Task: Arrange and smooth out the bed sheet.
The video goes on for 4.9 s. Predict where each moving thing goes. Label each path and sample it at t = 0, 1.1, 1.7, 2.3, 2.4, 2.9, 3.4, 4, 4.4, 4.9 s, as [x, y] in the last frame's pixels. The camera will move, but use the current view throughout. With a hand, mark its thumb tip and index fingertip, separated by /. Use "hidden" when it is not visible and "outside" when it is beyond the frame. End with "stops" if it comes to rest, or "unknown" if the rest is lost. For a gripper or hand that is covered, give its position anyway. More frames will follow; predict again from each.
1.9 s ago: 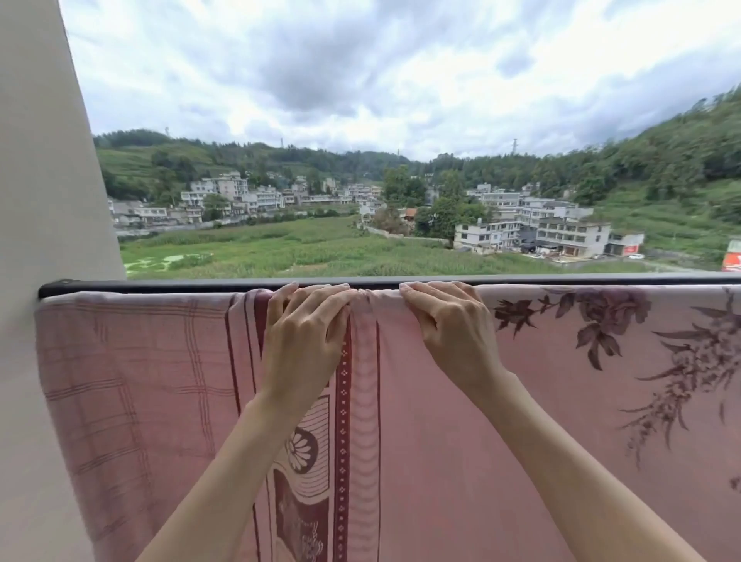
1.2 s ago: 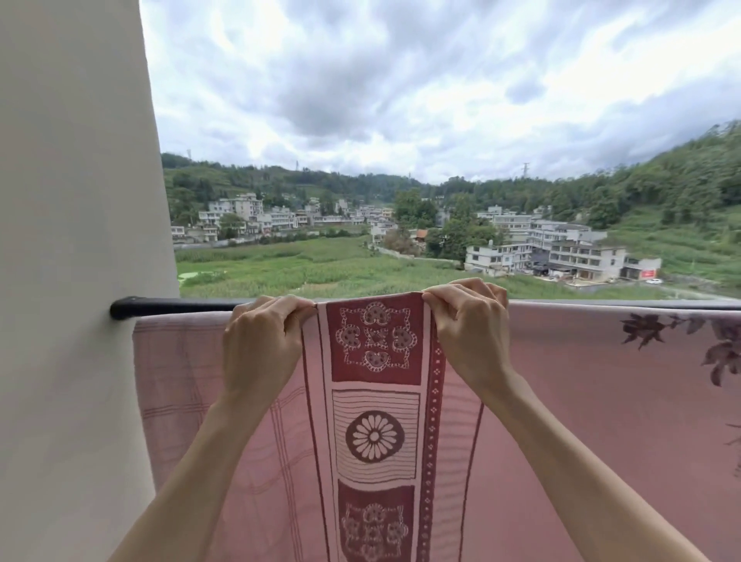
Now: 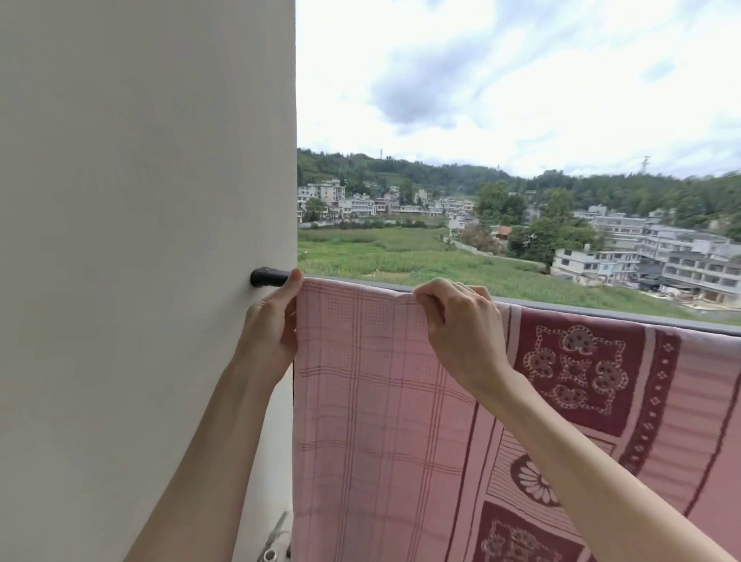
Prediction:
pink patterned bed sheet: [452, 440] [501, 468] [495, 453] [498, 455] [497, 457] [470, 472] [448, 547] outside outside outside
left hand: [307, 272]/[317, 281] [326, 479]/[325, 480] [310, 493]/[318, 485] [357, 478]/[358, 467] [340, 483]/[341, 487] [310, 529]/[308, 551] outside outside outside outside
right hand: [426, 294]/[418, 302] [366, 535]/[373, 487] [413, 548]/[405, 544] outside outside outside outside outside outside outside

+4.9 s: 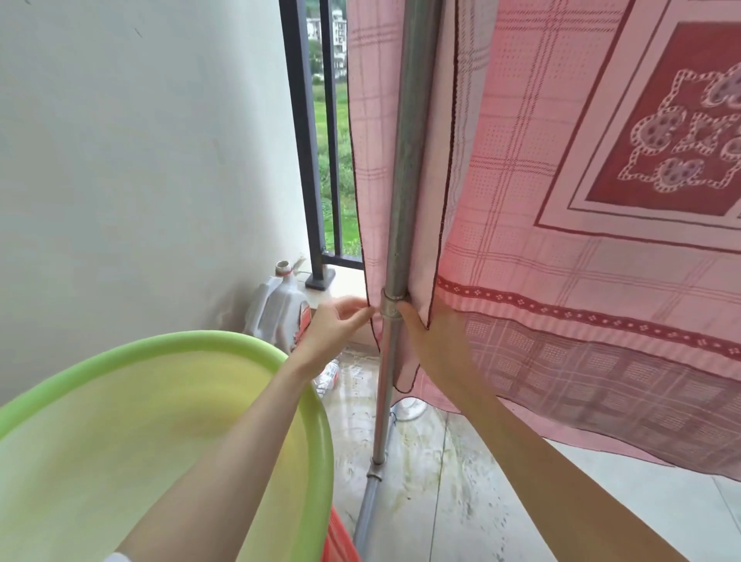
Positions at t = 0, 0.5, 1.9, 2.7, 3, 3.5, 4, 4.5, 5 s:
pink patterned bed sheet: [556, 214] [554, 230] [517, 264] [508, 270] [506, 269] [510, 264] [526, 271] [486, 300] [476, 309]
left hand: [375, 309]/[381, 308] [355, 309]/[355, 312] [361, 340]/[355, 329] [341, 327]/[329, 327] [332, 326]/[339, 316] [348, 326]/[346, 324] [372, 366]/[378, 376] [365, 392]/[367, 394] [375, 409]/[377, 402]
right hand: [399, 298]/[405, 307] [398, 397]/[400, 411] [358, 394]/[356, 395] [436, 413]/[426, 419] [460, 402]/[450, 404] [449, 407]/[450, 402] [474, 410]/[470, 406] [439, 416]/[432, 407] [432, 411]/[430, 408]

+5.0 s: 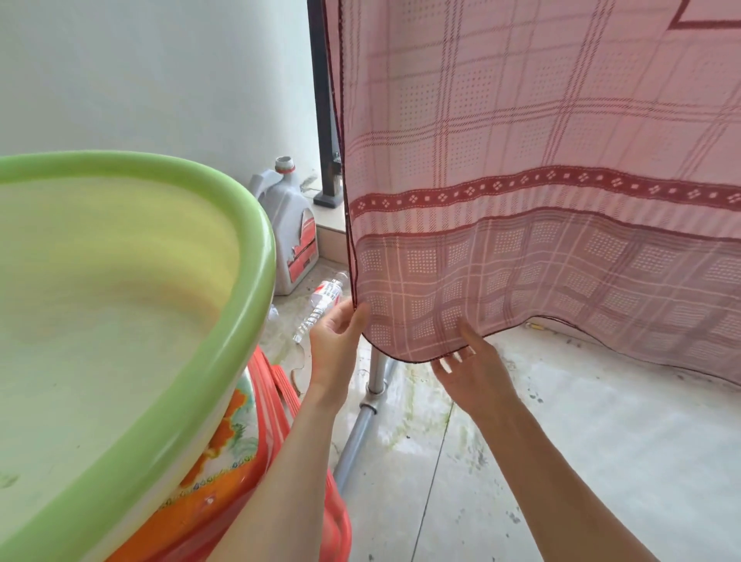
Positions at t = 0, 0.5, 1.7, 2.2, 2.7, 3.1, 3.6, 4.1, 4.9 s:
pink patterned bed sheet: [533, 168] [543, 170] [591, 171] outside outside outside outside outside outside
left hand: [370, 303]/[376, 298] [368, 325]/[374, 326] [391, 330]/[395, 350] [694, 374]/[694, 367] [646, 371]/[656, 367] [655, 381]/[661, 371] outside outside outside
right hand: [449, 320]/[447, 317] [393, 338]/[396, 342] [617, 348]/[613, 341] outside outside outside outside outside outside

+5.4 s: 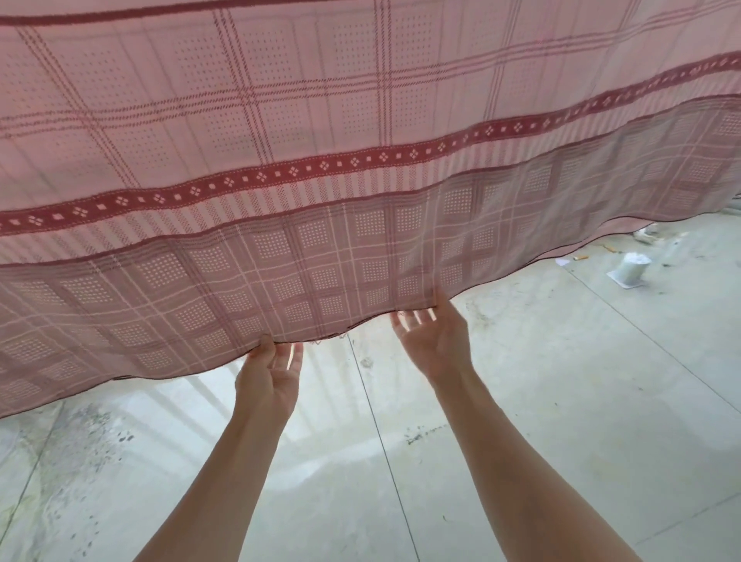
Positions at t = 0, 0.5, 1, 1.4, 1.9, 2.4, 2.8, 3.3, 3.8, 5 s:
pink patterned bed sheet: [347, 162] [401, 154] [433, 135] [424, 98] [424, 98] [572, 97] [545, 101] [562, 124] [585, 121] [729, 52]
left hand: [275, 332]/[271, 327] [420, 288]/[418, 281] [427, 284]/[421, 278] [447, 295]/[450, 299] [566, 270]/[569, 266] [592, 205]/[572, 210] [575, 200]/[568, 199] [579, 211]/[571, 210] [604, 213]/[599, 214] outside
right hand: [424, 288]/[420, 281] [515, 255]/[508, 250] [511, 275]/[508, 267] [537, 277]/[532, 277] [695, 214]/[682, 229] [691, 179]/[684, 178] [661, 179]/[653, 178] [664, 191]/[654, 190] [698, 200]/[689, 196] outside

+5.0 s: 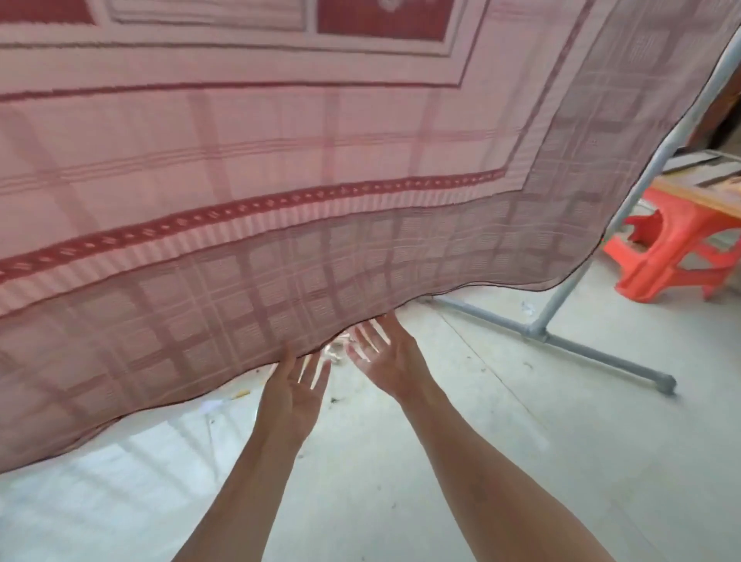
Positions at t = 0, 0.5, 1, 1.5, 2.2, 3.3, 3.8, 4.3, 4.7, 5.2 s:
pink patterned bed sheet: [313, 168] [354, 173] [384, 172] [393, 167] [417, 53] [417, 53] hidden hidden hidden hidden
left hand: [297, 343]/[298, 339] [370, 300]/[370, 296] [384, 292]/[387, 291] [413, 289]/[415, 288] [527, 271]/[489, 263] unknown
right hand: [377, 311]/[367, 311] [482, 253]/[477, 252] [512, 262]/[522, 263] [547, 236]/[541, 242] [616, 261]/[615, 253] unknown

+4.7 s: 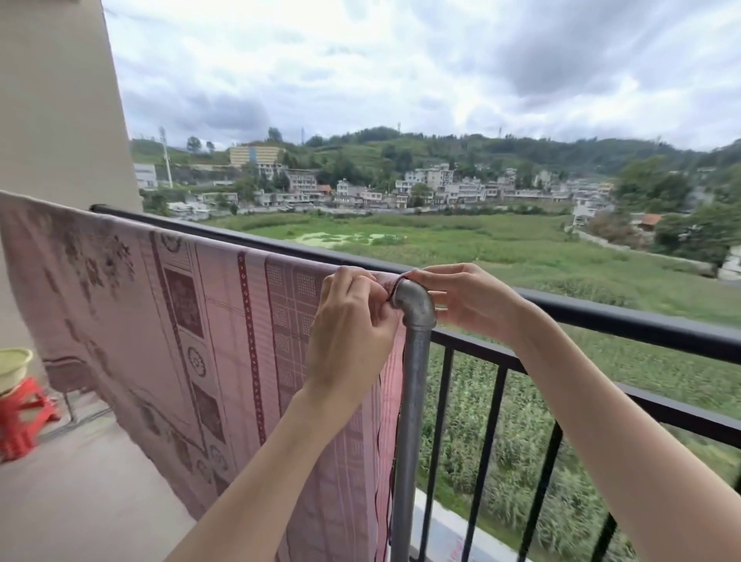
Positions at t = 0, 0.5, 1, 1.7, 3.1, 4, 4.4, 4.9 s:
pink patterned bed sheet: [214, 353] [226, 351] [224, 354] [235, 372] [278, 372] [286, 372] stops
left hand: [388, 302]/[385, 299] [394, 298]/[396, 302] [408, 300]/[408, 307] [429, 333]/[412, 324] [390, 459]/[389, 459] [414, 450]/[419, 448] [420, 458]/[420, 452] [405, 517]/[398, 515]
right hand: [408, 281]/[396, 286] [410, 305]/[400, 301] [424, 290]/[426, 293] [429, 345]/[414, 340] [420, 486]/[420, 490] [405, 435]/[396, 442] [428, 442]/[423, 446] [415, 522]/[398, 500]

